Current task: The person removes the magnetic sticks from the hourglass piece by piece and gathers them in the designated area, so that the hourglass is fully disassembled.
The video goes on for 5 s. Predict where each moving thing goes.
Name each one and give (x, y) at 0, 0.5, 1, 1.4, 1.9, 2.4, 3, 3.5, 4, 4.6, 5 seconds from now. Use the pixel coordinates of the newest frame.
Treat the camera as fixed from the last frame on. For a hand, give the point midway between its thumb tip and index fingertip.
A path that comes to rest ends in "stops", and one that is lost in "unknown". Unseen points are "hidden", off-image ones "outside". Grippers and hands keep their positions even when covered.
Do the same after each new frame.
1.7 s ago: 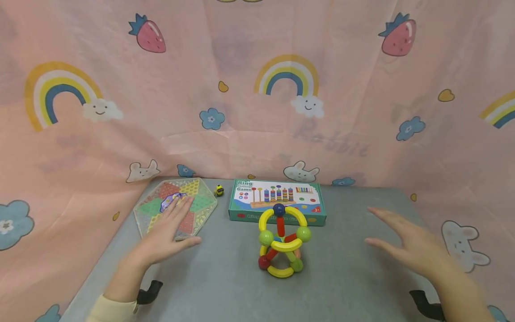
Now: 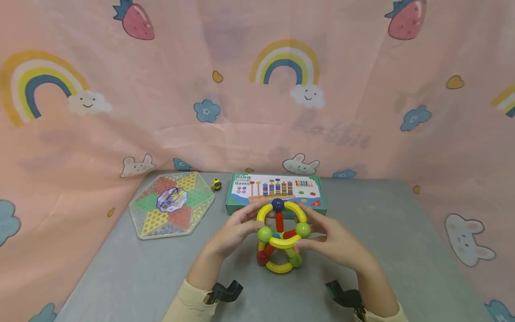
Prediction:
curved yellow magnetic stick: (263, 213) (263, 213) (263, 213) (262, 211) (245, 206) (246, 211) (230, 217) (215, 237) (211, 238) stops
left hand: (275, 211) (276, 211) (276, 212) (276, 211) (261, 205) (260, 211) (244, 219) (227, 240) (225, 241) (270, 231) (286, 231)

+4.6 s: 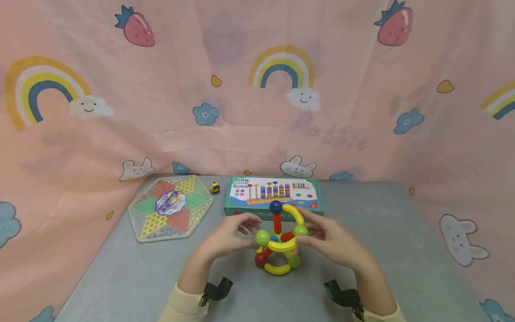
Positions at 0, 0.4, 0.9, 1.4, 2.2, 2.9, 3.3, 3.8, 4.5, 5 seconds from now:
green magnetic ball: (262, 237) (262, 237) (263, 238) (279, 247) (295, 243) (300, 235) (299, 235) (308, 231) (339, 212) (342, 221)
curved yellow magnetic stick: (282, 246) (282, 246) (283, 245) (296, 242) (296, 222) (290, 216) (288, 221) (289, 222) stops
green magnetic ball: (300, 232) (301, 232) (301, 230) (298, 218) (281, 210) (274, 209) stops
curved yellow magnetic stick: (295, 212) (295, 212) (293, 210) (281, 207) (262, 213) (258, 216) stops
dark blue magnetic ball: (275, 207) (275, 207) (273, 206) (263, 214) (256, 233) (259, 238) stops
short red magnetic stick: (277, 224) (277, 224) (276, 223) (271, 227) (268, 238) stops
left hand: (268, 233) (283, 232) (284, 231) (287, 231) (291, 236) stops
right hand: (301, 221) (302, 220) (303, 220) (304, 217) (306, 216) (301, 235) (301, 235) (309, 230) (345, 209) (350, 219)

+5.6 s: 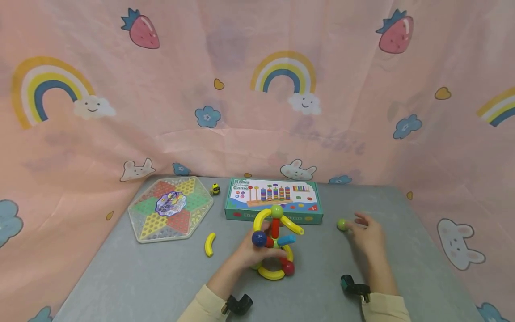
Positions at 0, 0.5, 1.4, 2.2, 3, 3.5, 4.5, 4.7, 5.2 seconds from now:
curved yellow magnetic stick: (292, 225) (293, 226) (293, 241) (279, 235) (281, 234) (260, 215) (239, 229) (227, 235) (218, 239)
green magnetic ball: (277, 212) (279, 212) (298, 221) (296, 226) stops
curved yellow magnetic stick: (260, 217) (261, 215) (281, 208) (291, 208) stops
dark blue magnetic ball: (259, 239) (259, 236) (263, 215) (273, 204) stops
short red magnetic stick: (270, 242) (270, 241) (270, 230) (276, 220) (275, 216) (276, 220) stops
left hand: (290, 236) (287, 240) (286, 233) (266, 218) (293, 234) (271, 215) (254, 227) (242, 234) (233, 240)
right hand: (357, 217) (339, 205) (303, 216) (304, 221) stops

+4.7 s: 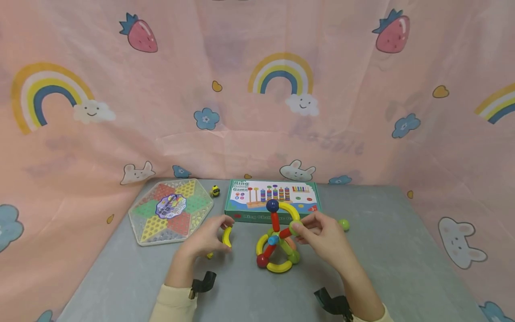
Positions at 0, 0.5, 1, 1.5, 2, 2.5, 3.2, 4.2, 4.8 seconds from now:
curved yellow magnetic stick: (226, 236) (218, 241) (217, 243) stops
green magnetic ball: (295, 227) (295, 226) (295, 226) (296, 226) (297, 226) (297, 227) (299, 228) (308, 228) (354, 213)
left hand: (242, 235) (233, 241) (230, 245) (239, 236) (281, 226) (288, 225) stops
right hand: (302, 224) (302, 223) (302, 223) (302, 223) (302, 222) (301, 223) (303, 225) (313, 222) (361, 209)

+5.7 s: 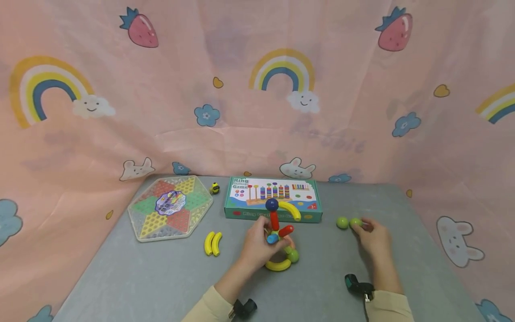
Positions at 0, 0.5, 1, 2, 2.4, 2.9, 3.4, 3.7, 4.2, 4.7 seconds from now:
curved yellow magnetic stick: (291, 209) (296, 212) (300, 216) (296, 229) (296, 229) (296, 229) (299, 233) (306, 211) (296, 207) (298, 206)
dark blue magnetic ball: (271, 205) (279, 203) (285, 204) (311, 224) (321, 231) (314, 227) (314, 229) (315, 214) (302, 213) (299, 217)
short red magnetic stick: (274, 221) (278, 220) (281, 220) (305, 239) (313, 245) (306, 241) (310, 246) (304, 230) (288, 225) (288, 227)
right hand: (365, 221) (358, 201) (335, 202) (312, 222) (322, 229) (318, 226) (316, 227) (315, 210) (301, 209) (302, 215)

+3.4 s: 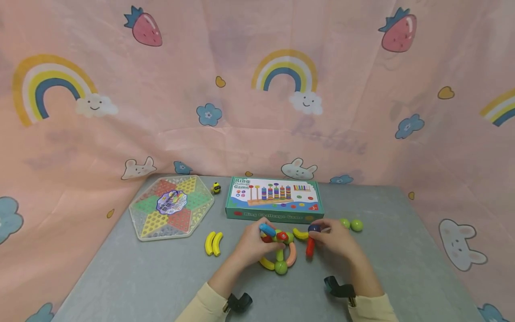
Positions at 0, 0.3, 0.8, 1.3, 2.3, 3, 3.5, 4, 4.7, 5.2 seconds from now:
magnetic stick hourglass structure: (278, 249) (278, 249) (278, 250) (278, 247) (276, 241) stops
curved yellow magnetic stick: (299, 234) (307, 213) (297, 209) (299, 207) (284, 244) (274, 237) (273, 236) (274, 240) (239, 202) (228, 241)
dark blue magnetic ball: (315, 230) (316, 216) (303, 215) (300, 218) (296, 223) stops
short red magnetic stick: (311, 247) (304, 231) (289, 226) (288, 228) (284, 229) stops
left hand: (286, 237) (287, 238) (289, 235) (290, 233) (285, 228) (269, 230) (285, 236) (284, 241) (249, 205) (238, 243)
right hand: (317, 228) (316, 211) (302, 210) (303, 217) (293, 222) stops

